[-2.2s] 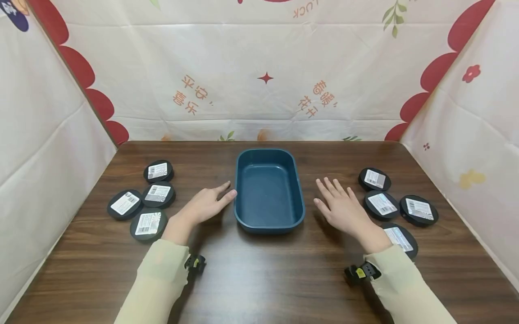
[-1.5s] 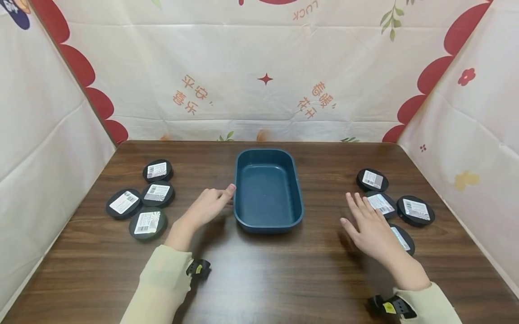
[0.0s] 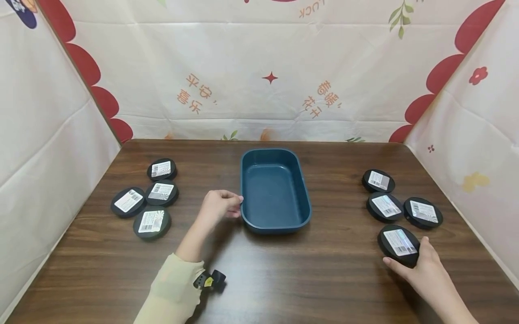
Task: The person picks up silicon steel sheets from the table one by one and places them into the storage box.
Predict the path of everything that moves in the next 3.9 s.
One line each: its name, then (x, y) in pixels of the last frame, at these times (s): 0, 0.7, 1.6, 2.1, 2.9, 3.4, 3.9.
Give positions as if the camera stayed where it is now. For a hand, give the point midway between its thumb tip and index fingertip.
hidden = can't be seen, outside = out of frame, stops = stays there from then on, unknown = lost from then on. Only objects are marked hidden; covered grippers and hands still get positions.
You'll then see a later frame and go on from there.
black round disc with white label: (399, 245) (399, 242) (399, 241) (388, 223) (329, 194) (309, 192) (292, 191)
right hand: (416, 244) (412, 243) (411, 241) (400, 224) (338, 196) (319, 191) (304, 192)

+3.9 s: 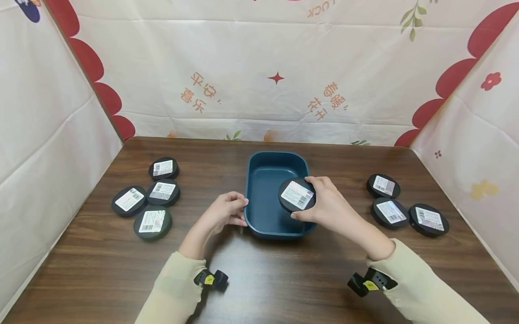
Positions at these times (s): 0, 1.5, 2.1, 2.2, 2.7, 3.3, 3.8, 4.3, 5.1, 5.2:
black round disc with white label: (297, 195) (277, 212) stops
right hand: (308, 196) (289, 212) (290, 214) (290, 214) (290, 214) (291, 215) (289, 211) (291, 202) unknown

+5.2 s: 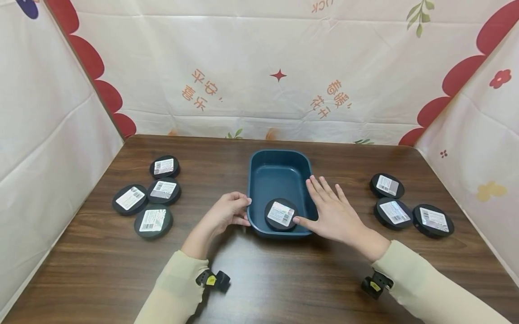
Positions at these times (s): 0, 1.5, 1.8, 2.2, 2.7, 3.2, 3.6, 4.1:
right hand: (309, 199) (345, 209) (359, 210) (380, 214) (399, 218) (424, 220) (436, 220) (447, 220)

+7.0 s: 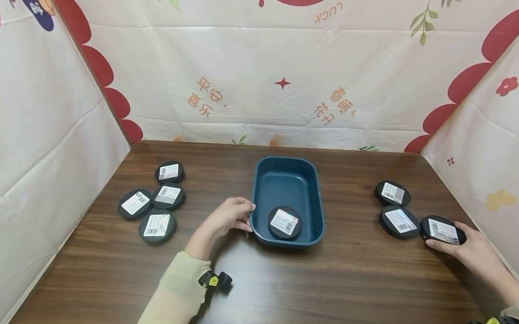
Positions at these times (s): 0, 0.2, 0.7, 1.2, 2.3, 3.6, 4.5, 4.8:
black round disc with white label: (443, 231) (444, 233) (450, 230) (445, 225) (412, 215) (363, 204) (323, 201) (309, 205)
right hand: (453, 230) (454, 231) (460, 228) (452, 223) (420, 214) (370, 204) (329, 201) (316, 205)

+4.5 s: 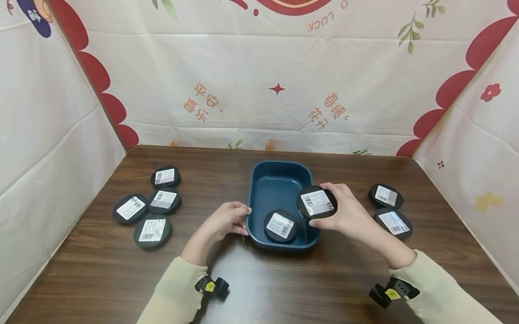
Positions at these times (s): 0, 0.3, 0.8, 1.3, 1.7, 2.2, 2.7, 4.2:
black round disc with white label: (317, 203) (303, 207) (290, 211) (284, 217) (282, 218) stops
right hand: (324, 203) (311, 208) (298, 212) (293, 216) (292, 219) (289, 221) stops

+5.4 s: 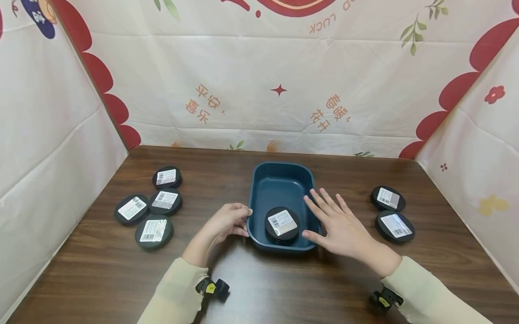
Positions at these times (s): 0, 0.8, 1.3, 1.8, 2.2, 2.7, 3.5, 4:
right hand: (312, 215) (336, 209) (352, 208) (371, 211) (387, 213) (399, 219) (401, 222) (402, 226)

